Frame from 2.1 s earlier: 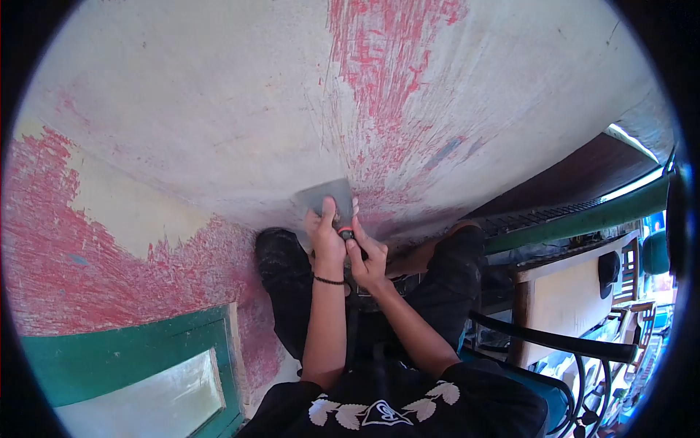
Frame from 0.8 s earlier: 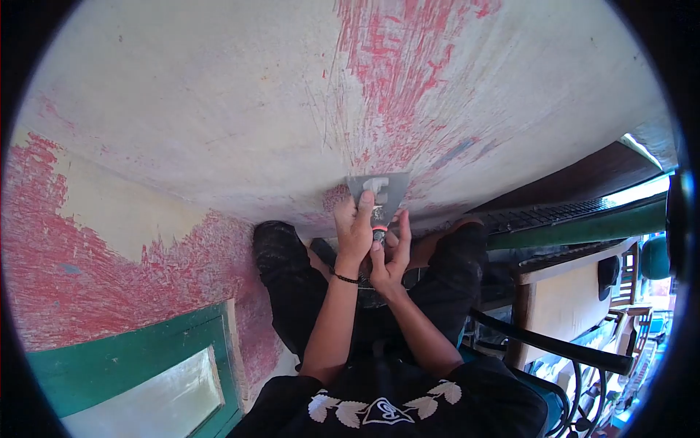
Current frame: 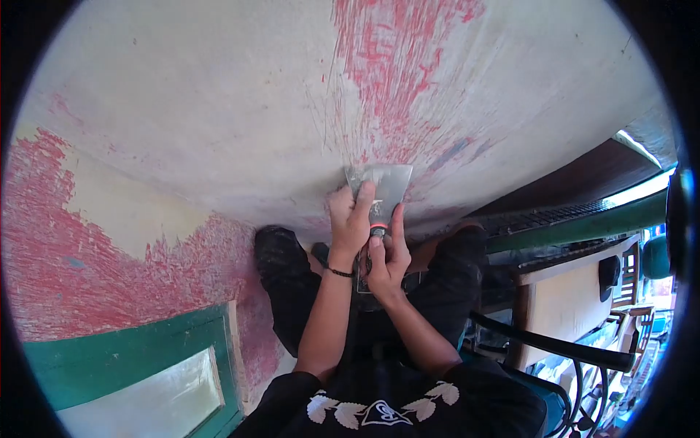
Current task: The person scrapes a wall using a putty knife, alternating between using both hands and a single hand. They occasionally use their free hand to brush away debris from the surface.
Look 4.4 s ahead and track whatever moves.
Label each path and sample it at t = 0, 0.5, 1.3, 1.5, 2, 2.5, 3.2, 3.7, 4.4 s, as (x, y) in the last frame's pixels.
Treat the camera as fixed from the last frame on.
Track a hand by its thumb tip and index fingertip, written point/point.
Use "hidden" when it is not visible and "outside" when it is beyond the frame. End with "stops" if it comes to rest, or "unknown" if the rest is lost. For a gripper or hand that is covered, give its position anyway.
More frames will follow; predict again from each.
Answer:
metal putty knife with red and black handle: (377, 208) (377, 197) (370, 217) (372, 220) (373, 218) (374, 216) (378, 191) (374, 215) (379, 196)
left hand: (366, 183)/(375, 188) (362, 172)/(372, 180) (361, 197)/(369, 201) (361, 197)/(368, 199) (362, 195)/(371, 197) (360, 194)/(371, 198) (361, 168)/(369, 177) (362, 195)/(369, 205) (365, 170)/(377, 175)
right hand: (375, 239)/(400, 206) (378, 231)/(402, 194) (369, 244)/(390, 215) (370, 247)/(390, 218) (373, 245)/(393, 216) (374, 244)/(393, 215) (379, 222)/(399, 187) (374, 242)/(392, 214) (377, 228)/(399, 194)

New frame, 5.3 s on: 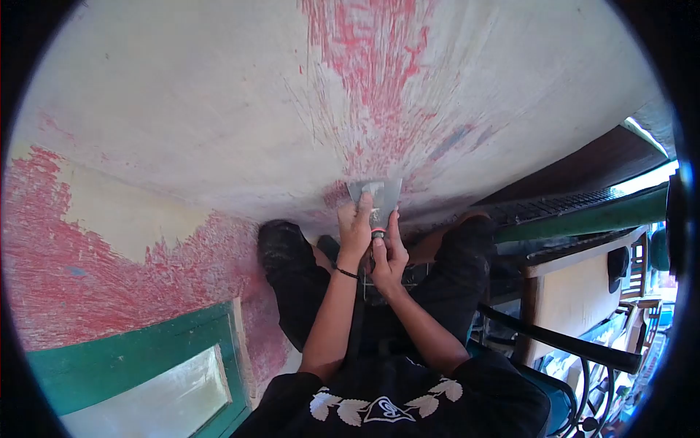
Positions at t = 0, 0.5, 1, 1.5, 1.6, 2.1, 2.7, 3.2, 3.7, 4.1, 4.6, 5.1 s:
metal putty knife with red and black handle: (377, 216) (379, 213) (362, 183) (375, 213) (376, 211) (367, 182) (376, 206) (384, 203) (383, 199) (379, 207) (377, 203) (382, 201)
left hand: (366, 193)/(377, 200) (367, 190)/(382, 194) (341, 159)/(369, 161) (362, 188)/(379, 191) (363, 188)/(379, 190) (342, 163)/(356, 159) (361, 183)/(377, 185) (369, 175)/(385, 182) (367, 176)/(386, 179) (363, 185)/(381, 190) (361, 177)/(381, 181) (367, 175)/(387, 182)
right hand: (379, 240)/(395, 213) (382, 236)/(396, 209) (368, 215)/(385, 180) (378, 236)/(395, 207) (379, 236)/(395, 207) (376, 215)/(391, 182) (378, 231)/(395, 202) (384, 229)/(403, 198) (387, 229)/(404, 195) (382, 234)/(400, 205) (382, 231)/(400, 197) (386, 233)/(404, 199)

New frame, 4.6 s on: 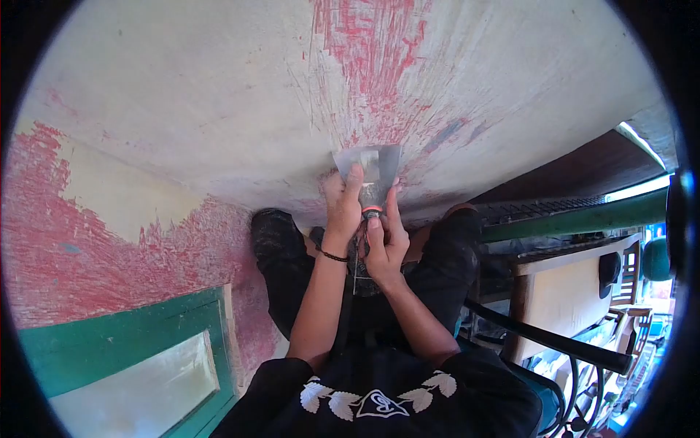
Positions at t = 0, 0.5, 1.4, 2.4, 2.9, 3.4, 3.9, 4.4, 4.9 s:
metal putty knife with red and black handle: (371, 192) (375, 190) (368, 196) (371, 177) (367, 173) (370, 197) (369, 197) (370, 139) (374, 192)
left hand: (356, 166)/(376, 170) (362, 163)/(381, 172) (353, 168)/(367, 177) (350, 142)/(367, 165) (345, 139)/(359, 162) (353, 165)/(365, 187) (351, 162)/(363, 184) (336, 88)/(362, 115) (356, 161)/(367, 180)
right hand: (375, 220)/(394, 188) (378, 222)/(397, 189) (367, 226)/(387, 195) (369, 215)/(399, 178) (364, 210)/(393, 173) (370, 227)/(395, 198) (369, 226)/(391, 195) (373, 187)/(405, 142) (375, 221)/(397, 190)

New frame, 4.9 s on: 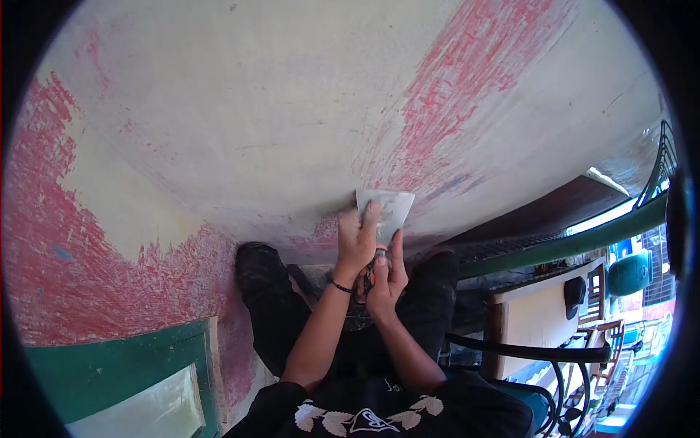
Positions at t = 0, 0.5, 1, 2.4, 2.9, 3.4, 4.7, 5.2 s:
metal putty knife with red and black handle: (383, 232) (382, 228) (379, 232) (388, 220) (396, 206) (382, 227) (390, 219) (385, 223)
left hand: (373, 204)/(376, 222) (374, 198)/(373, 216) (368, 203)/(370, 221) (378, 184)/(382, 206) (383, 164)/(386, 195) (371, 185)/(375, 213) (378, 179)/(384, 197) (374, 185)/(383, 200)
right hand: (382, 258)/(400, 232) (379, 256)/(397, 230) (378, 260)/(395, 233) (387, 250)/(406, 220) (396, 243)/(415, 209) (382, 256)/(400, 226) (389, 255)/(406, 223) (384, 256)/(400, 225)

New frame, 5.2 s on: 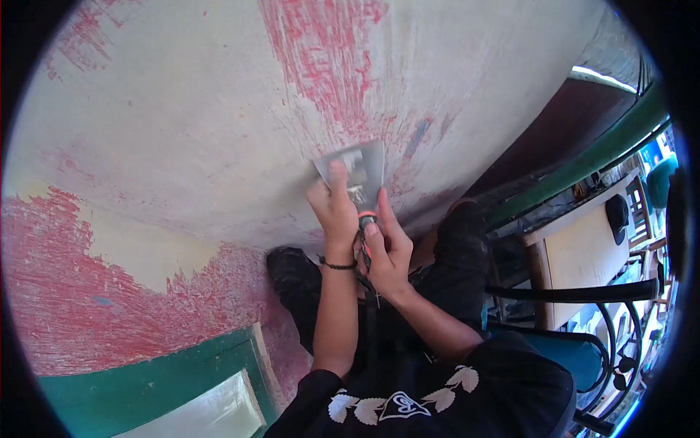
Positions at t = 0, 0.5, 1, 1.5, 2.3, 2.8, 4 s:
left hand: (335, 164)/(355, 174) (336, 168)/(357, 178) (339, 167)/(358, 178) (341, 167)/(358, 178) (341, 169)/(358, 190) (340, 167)/(358, 188) (348, 164)/(365, 182)

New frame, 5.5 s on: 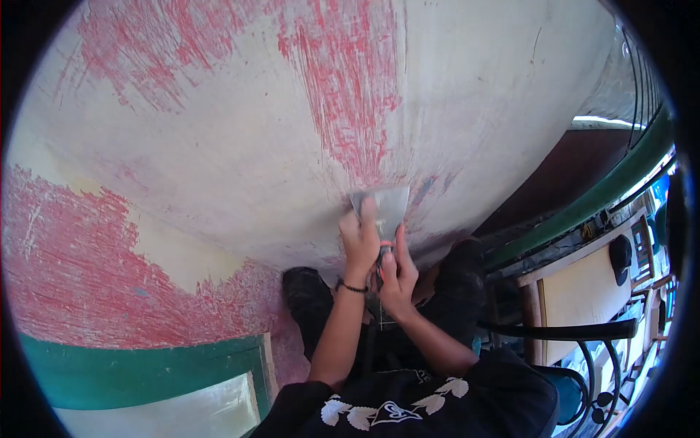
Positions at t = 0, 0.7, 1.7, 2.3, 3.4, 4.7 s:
metal putty knife with red and black handle: (384, 227) (418, 218) (427, 199) (427, 200) (395, 204) (373, 190)
left hand: (369, 199)/(378, 208) (405, 191)/(416, 205) (412, 169)/(429, 190) (407, 169)/(423, 191) (397, 182)/(409, 184) (364, 159)/(377, 159)
right hand: (389, 254)/(402, 224) (415, 264)/(435, 228) (428, 247)/(446, 211) (429, 248)/(446, 211) (402, 251)/(413, 216) (391, 246)/(394, 207)

